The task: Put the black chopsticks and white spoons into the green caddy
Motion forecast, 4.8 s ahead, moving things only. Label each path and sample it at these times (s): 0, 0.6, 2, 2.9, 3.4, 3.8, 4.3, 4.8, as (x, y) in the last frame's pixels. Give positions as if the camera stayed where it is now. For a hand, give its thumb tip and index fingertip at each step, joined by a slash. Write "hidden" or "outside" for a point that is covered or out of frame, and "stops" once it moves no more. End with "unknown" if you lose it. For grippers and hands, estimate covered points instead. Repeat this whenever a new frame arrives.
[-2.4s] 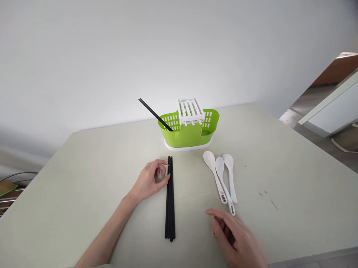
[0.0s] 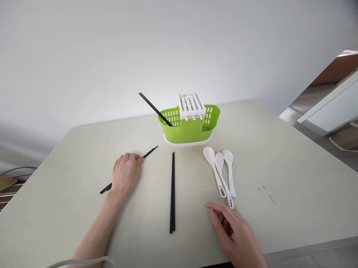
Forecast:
pair of black chopsticks: (129, 170) (131, 157) (177, 188) (176, 184) (178, 185) (180, 186) stops
left hand: (141, 158)/(141, 160) (140, 152)/(138, 154) (168, 164)/(174, 170) (168, 167)/(180, 162) (172, 169)/(187, 164) (175, 172)/(193, 168) (178, 174)/(197, 172) (178, 175)/(199, 179)
right hand: (211, 214)/(204, 209) (211, 214)/(205, 209) (206, 225)/(199, 220) (208, 215)/(205, 216) (210, 212)/(208, 218) (214, 212)/(212, 218) (215, 212)/(209, 214) (216, 212)/(209, 213)

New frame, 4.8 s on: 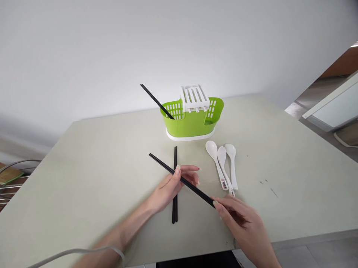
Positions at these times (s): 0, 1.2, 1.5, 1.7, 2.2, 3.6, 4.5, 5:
pair of black chopsticks: (182, 179) (183, 174) (174, 163) (151, 146) (117, 111) (160, 100) stops
pair of black chopsticks: (175, 195) (175, 195) (175, 195) (175, 195) (175, 195) (175, 195) (171, 177) (159, 154)
left hand: (180, 167)/(200, 171) (165, 153)/(173, 165) (156, 147)/(162, 157) (135, 141)/(138, 146) (91, 102)/(106, 110) (163, 90)/(160, 102) (173, 157)/(165, 158) (166, 157)/(165, 157)
right hand: (217, 203)/(210, 205) (216, 204)/(213, 197) (216, 202)/(215, 193) (217, 202)/(213, 193) (215, 205)/(210, 196) (213, 207)/(207, 204) stops

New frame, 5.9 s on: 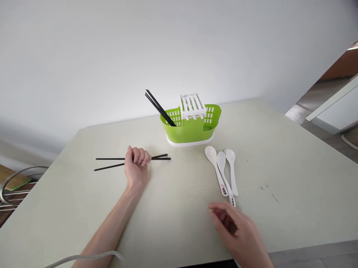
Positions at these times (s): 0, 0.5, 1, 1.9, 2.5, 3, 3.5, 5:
pair of black chopsticks: (133, 160) (169, 170) (185, 188) (195, 185) (195, 186) (197, 187) (149, 159) (163, 106)
left hand: (133, 144)/(136, 162) (162, 151)/(162, 167) (182, 167)/(181, 190) (172, 159)/(183, 158) (174, 160)/(184, 161) (176, 159)/(183, 166) (119, 143)/(126, 148) (153, 101)/(150, 113)
right hand: (211, 212)/(208, 215) (212, 211)/(209, 214) (217, 210)/(209, 215) (219, 208)/(212, 205) (218, 208)/(211, 205) (216, 209)/(211, 206) (220, 212)/(210, 215) (214, 214)/(208, 224)

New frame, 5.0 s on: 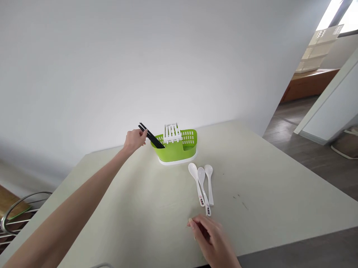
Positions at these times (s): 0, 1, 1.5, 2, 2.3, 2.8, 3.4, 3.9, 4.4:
pair of black chopsticks: (152, 137) (141, 138) stops
white spoon: (210, 182) (210, 182) (211, 186) (224, 180) (200, 176) (156, 148) (149, 141) (150, 146) (153, 148)
left hand: (148, 131)/(145, 140) (139, 164)/(143, 171) (142, 166)/(145, 173) (143, 167)/(146, 174) stops
right hand: (192, 222)/(190, 234) (202, 196)/(203, 206) (211, 177)/(211, 169) (221, 175)/(220, 175) (190, 166)/(197, 174) (148, 144)/(150, 145) (147, 144)/(146, 143) (149, 147)/(151, 148) (150, 152)/(148, 146)

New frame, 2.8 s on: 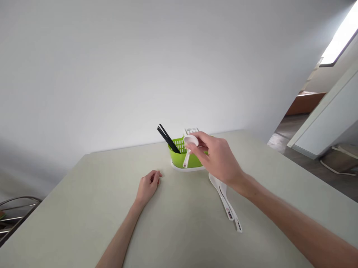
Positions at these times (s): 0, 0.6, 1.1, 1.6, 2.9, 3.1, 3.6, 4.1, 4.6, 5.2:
white spoon: (189, 149) (167, 142) (166, 148) (170, 150) stops
white spoon: (230, 206) (230, 206) (230, 206) (230, 206) (229, 206) (228, 205) (228, 207) (213, 171) (175, 143) (174, 148)
right hand: (188, 143)/(186, 144) (170, 145)/(167, 144) (170, 148)/(169, 150) (173, 154)/(169, 148) (222, 179)/(223, 182) (225, 178)/(225, 181) (225, 182)/(229, 187) (223, 153)/(223, 157) (185, 139)/(179, 141) (189, 154)/(178, 148)

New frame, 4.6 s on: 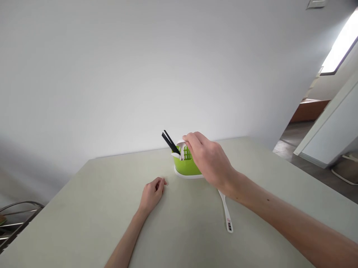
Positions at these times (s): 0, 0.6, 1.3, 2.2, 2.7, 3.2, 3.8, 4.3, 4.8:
white spoon: (225, 207) (225, 207) (225, 207) (225, 207) (225, 204) (225, 210) (201, 143) (188, 150) (186, 157)
left hand: (165, 179)/(166, 187) (165, 180)/(167, 188) (166, 178)/(167, 186) (153, 181)/(142, 192) (154, 179)/(144, 190) (156, 178)/(146, 189) (160, 180)/(150, 189) (163, 180)/(152, 189) (165, 180)/(154, 189)
right hand: (192, 144)/(185, 147) (195, 160)/(184, 154) (192, 166)/(184, 159) (231, 184)/(233, 177) (219, 192)/(218, 185) (212, 186)/(217, 192) (211, 132)/(211, 136) (195, 147)/(191, 148) (193, 157)/(192, 159)

